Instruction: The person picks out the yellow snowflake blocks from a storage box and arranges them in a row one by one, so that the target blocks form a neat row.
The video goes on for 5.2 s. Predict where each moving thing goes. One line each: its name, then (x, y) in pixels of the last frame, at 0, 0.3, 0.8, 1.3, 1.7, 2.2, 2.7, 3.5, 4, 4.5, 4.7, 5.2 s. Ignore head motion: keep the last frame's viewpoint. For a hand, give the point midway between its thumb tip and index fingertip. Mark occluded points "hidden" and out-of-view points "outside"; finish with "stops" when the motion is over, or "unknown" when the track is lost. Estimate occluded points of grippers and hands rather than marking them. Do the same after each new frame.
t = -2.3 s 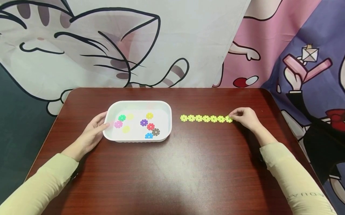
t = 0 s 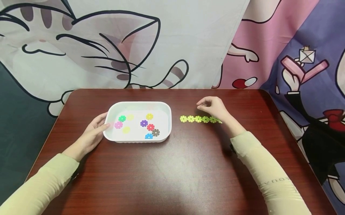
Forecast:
right hand: (198, 106) (188, 105) (172, 107) (155, 109) (142, 114) (130, 121) (124, 125) (124, 129) (124, 130) (125, 130) (125, 129) (126, 121)

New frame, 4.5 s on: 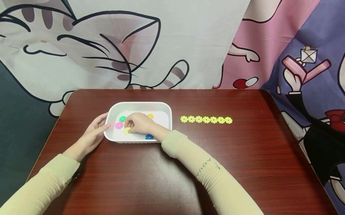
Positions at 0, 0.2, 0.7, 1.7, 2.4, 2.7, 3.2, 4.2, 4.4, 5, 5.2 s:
yellow snowflake block: (128, 130) (127, 130) (128, 124) (148, 107) (169, 107) (178, 107) (196, 107) (232, 112) (235, 114) (238, 119) (238, 120)
right hand: (126, 130) (125, 129) (126, 121) (148, 104) (170, 103) (180, 105) (199, 105) (235, 110) (239, 113) (239, 118) (239, 119)

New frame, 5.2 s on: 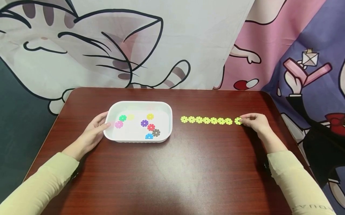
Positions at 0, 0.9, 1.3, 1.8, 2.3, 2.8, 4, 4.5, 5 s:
right hand: (239, 120) (239, 120) (239, 121) (238, 120) (238, 118) (227, 111) (186, 101) (168, 101) (148, 108)

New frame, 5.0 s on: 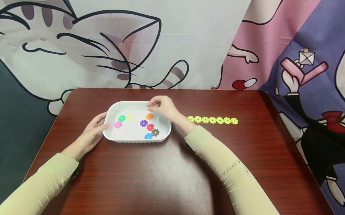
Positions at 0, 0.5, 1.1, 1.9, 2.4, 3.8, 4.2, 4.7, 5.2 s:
yellow snowflake block: (130, 117) (130, 117) (130, 117) (130, 117) (131, 119) (131, 118) (132, 119) (141, 112) (165, 104)
right hand: (147, 108) (134, 113) (128, 116) (126, 118) (127, 121) (127, 120) (127, 119) (136, 110) (162, 100)

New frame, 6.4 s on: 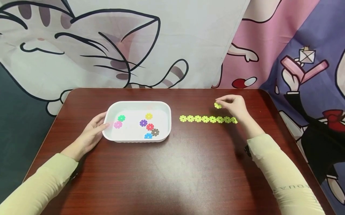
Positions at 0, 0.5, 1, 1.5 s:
yellow snowflake block: (218, 105) (235, 110) (242, 116) (242, 119)
right hand: (217, 100) (235, 106) (241, 112) (242, 115)

